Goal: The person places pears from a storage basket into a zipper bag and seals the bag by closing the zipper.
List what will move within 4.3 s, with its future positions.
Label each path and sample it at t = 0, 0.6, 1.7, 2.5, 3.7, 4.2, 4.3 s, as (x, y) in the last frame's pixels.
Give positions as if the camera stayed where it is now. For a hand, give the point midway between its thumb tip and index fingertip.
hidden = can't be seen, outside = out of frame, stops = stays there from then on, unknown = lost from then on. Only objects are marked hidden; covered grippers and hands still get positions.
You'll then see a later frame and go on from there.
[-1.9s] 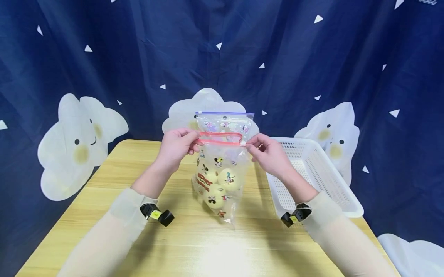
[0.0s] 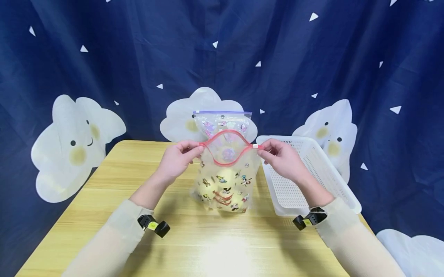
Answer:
left hand: (201, 149) (190, 149) (181, 153) (184, 153) (182, 153) (188, 147) (194, 144)
right hand: (258, 153) (263, 156) (268, 160) stops

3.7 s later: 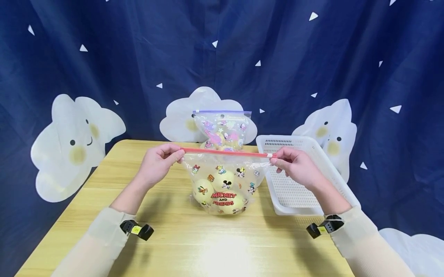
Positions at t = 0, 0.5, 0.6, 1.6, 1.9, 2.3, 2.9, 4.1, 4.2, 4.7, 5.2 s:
left hand: (181, 153) (188, 147) (194, 144) (264, 156) (261, 157) (251, 155) (234, 155) (192, 153) (190, 153) (180, 153) (183, 158)

